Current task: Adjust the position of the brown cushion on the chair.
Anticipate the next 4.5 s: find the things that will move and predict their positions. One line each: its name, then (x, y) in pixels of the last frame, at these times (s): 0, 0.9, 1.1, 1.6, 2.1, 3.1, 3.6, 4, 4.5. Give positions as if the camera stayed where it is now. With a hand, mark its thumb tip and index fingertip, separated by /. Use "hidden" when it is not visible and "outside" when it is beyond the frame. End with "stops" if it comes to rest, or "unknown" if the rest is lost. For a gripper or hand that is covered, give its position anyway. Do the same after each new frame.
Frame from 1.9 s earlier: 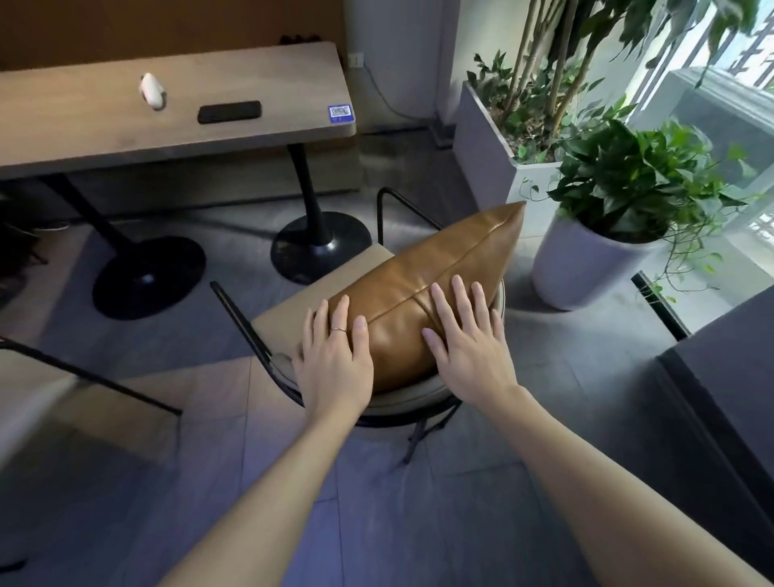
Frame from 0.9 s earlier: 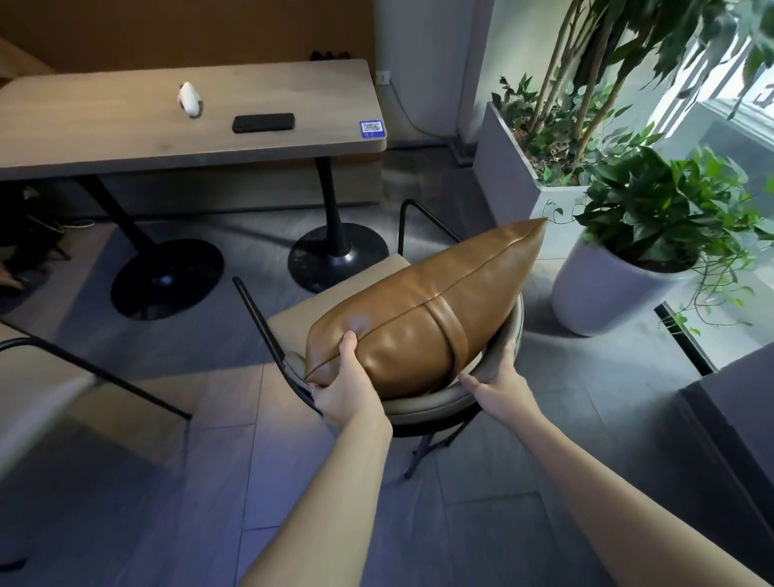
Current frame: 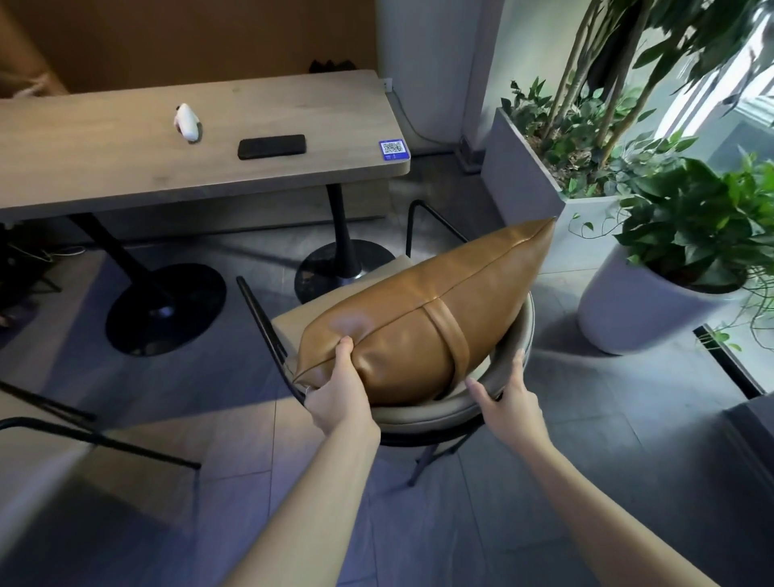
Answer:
brown leather cushion: (423, 315) (361, 280) (339, 266) (333, 245) (319, 259) (275, 264) (274, 267) (278, 268) (298, 259)
grey padded chair with black frame: (409, 411) (350, 363) (329, 348) (335, 342) (314, 344) (312, 350) (317, 352) (322, 351) (337, 343)
left hand: (343, 335)/(326, 374) (283, 274)/(262, 309) (263, 253)/(241, 288) (269, 191)/(268, 187) (414, 307)/(410, 224) (356, 322)/(366, 234) (359, 319)/(369, 231) (366, 317)/(376, 230) (369, 253)/(361, 242)
right hand: (467, 376)/(523, 348) (382, 336)/(448, 322) (354, 320)/(419, 310) (396, 310)/(420, 308) (402, 299)/(417, 309) (364, 294)/(409, 300) (366, 297)/(399, 298) (370, 295)/(402, 300) (388, 291)/(405, 300)

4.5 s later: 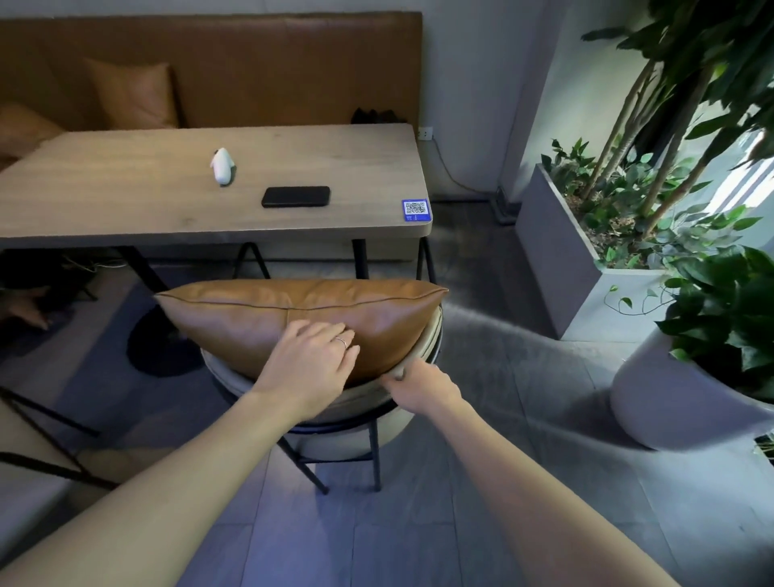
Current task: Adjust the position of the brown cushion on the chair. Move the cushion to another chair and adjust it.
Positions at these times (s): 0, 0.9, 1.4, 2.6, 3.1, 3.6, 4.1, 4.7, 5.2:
brown leather cushion: (302, 315) (278, 368) stops
grey padded chair with black frame: (333, 405) (313, 382) stops
grey padded chair with black frame: (30, 484) (30, 484) (30, 484) outside outside outside outside outside outside

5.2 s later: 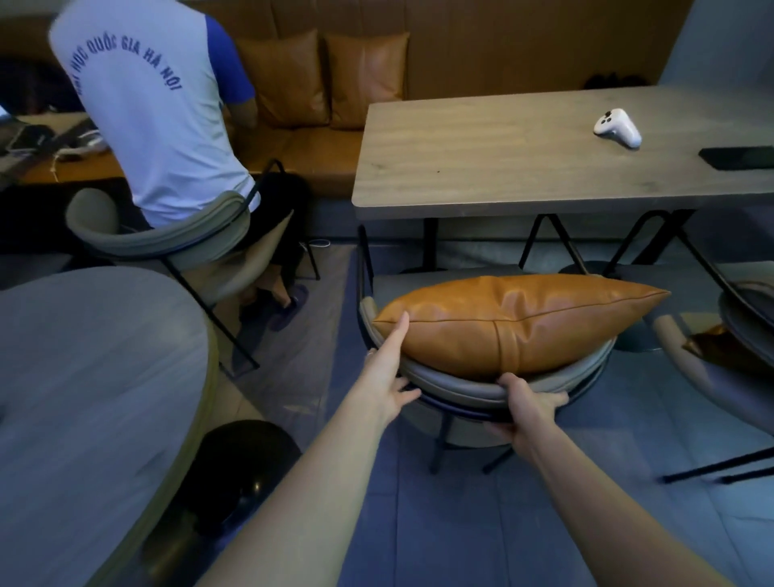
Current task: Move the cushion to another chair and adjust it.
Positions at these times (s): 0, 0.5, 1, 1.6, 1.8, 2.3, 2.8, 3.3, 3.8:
tan leather cushion: (514, 322) (498, 334) (499, 334) (498, 331) (493, 324) (493, 326) (490, 328) (493, 329) (498, 327)
grey padded chair with black frame: (484, 387) (470, 400) (473, 401) (474, 399) (469, 393) (461, 393) (463, 393) stops
left hand: (413, 310)/(392, 342) (388, 311)/(378, 343) (387, 311)/(379, 336) (388, 326)/(382, 343) (385, 319)/(378, 338) stops
right hand: (495, 378)/(551, 386) (479, 395)/(528, 401) (479, 391)/(531, 395) (476, 388)/(522, 392) (470, 383)/(521, 388) (462, 392)/(489, 393) (435, 422)/(455, 412) (431, 406)/(458, 407) (427, 405)/(458, 409)

